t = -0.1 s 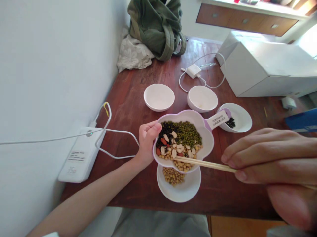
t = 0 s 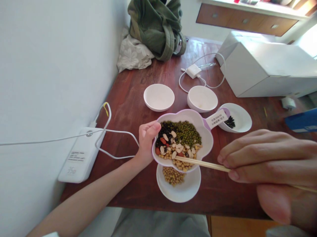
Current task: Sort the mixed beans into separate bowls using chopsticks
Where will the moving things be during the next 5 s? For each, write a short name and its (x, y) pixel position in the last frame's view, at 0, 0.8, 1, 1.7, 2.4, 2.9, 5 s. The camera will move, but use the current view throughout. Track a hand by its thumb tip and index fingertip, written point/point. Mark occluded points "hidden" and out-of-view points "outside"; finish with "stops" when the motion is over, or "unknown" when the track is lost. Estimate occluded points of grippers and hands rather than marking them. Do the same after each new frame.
pair of wooden chopsticks: (238, 171) (250, 166) (253, 166) (251, 163) (251, 160) (253, 165) (271, 165)
left hand: (161, 122)/(161, 137) (159, 120)/(155, 138) (159, 120)/(154, 138) (158, 121)/(154, 139) (159, 120)/(156, 138) (159, 121)/(155, 140) (160, 120)/(159, 135)
right hand: (229, 228)/(223, 180) (273, 205)/(241, 172) (277, 202)/(243, 172) (266, 187)/(239, 171) (266, 187)/(238, 168) (275, 196)/(243, 174) (292, 206)/(248, 174)

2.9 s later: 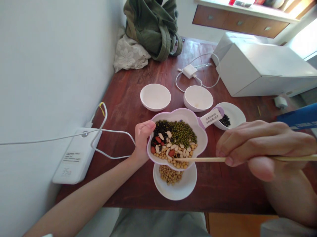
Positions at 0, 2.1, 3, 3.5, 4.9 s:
pair of wooden chopsticks: (243, 159) (258, 159) outside (292, 150) (270, 156)
right hand: (260, 187)/(234, 169) (275, 195)/(239, 169) outside/(260, 110) unknown

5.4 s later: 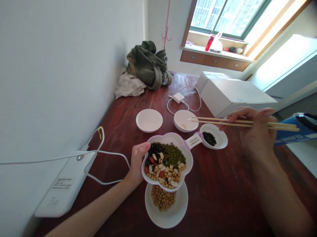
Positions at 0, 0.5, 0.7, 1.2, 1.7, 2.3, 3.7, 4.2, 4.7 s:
pair of wooden chopsticks: (243, 123) (237, 165) (239, 164) (229, 167) (241, 168) (236, 178) (239, 124) (227, 169) (236, 167)
right hand: (279, 105)/(235, 125) (271, 157)/(225, 177) (272, 154)/(225, 175) (237, 153)/(219, 178) (277, 160)/(230, 180) (252, 175)/(225, 189) (257, 106)/(228, 120) (236, 166)/(214, 182) (274, 161)/(230, 179)

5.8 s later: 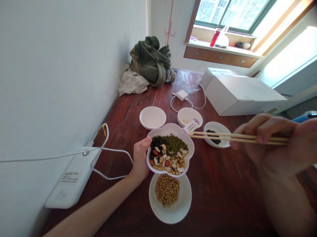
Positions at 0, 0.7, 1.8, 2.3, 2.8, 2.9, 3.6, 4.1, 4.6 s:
purple flower-shaped bowl of mixed beans: (170, 149) (166, 135) stops
pair of wooden chopsticks: (248, 138) (223, 127) (229, 145) (235, 145) (243, 144) (244, 135) (242, 129) (233, 131) (238, 137)
left hand: (152, 135)/(156, 146) (152, 134)/(155, 138) (152, 133)/(154, 135) (152, 133)/(155, 136) (152, 133)/(155, 135) (153, 133)/(156, 135) (151, 132)/(154, 135) stops
right hand: outside/(259, 145) (227, 114)/(216, 131) (250, 128)/(225, 154) unknown

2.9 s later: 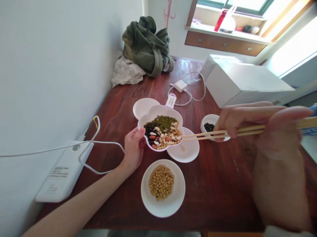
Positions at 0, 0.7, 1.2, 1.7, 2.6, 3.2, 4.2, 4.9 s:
pair of wooden chopsticks: (244, 131) (241, 124) (231, 125) (236, 133) (232, 132) (230, 129) (242, 136) (228, 136)
right hand: (310, 109)/(234, 143) (270, 97)/(227, 134) (248, 105)/(216, 135) (245, 114)/(219, 141) (252, 109)/(217, 142) (248, 103)/(213, 136) (295, 120)/(237, 146) (232, 129)/(215, 148)

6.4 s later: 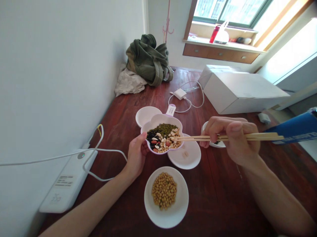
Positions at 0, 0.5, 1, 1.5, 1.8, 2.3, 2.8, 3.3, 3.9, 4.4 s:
pair of wooden chopsticks: (229, 138) (248, 142) (229, 139) (237, 137) (244, 142) (226, 133) (221, 136) (247, 140) (221, 138) (249, 147)
right hand: (231, 124)/(215, 149) (275, 119)/(247, 152) (225, 130)/(217, 149) (245, 121)/(227, 148) (307, 116)/(250, 151) (235, 112)/(214, 137) (222, 121)/(209, 142) (276, 122)/(247, 150) (214, 127)/(206, 143) (295, 136)/(250, 157)

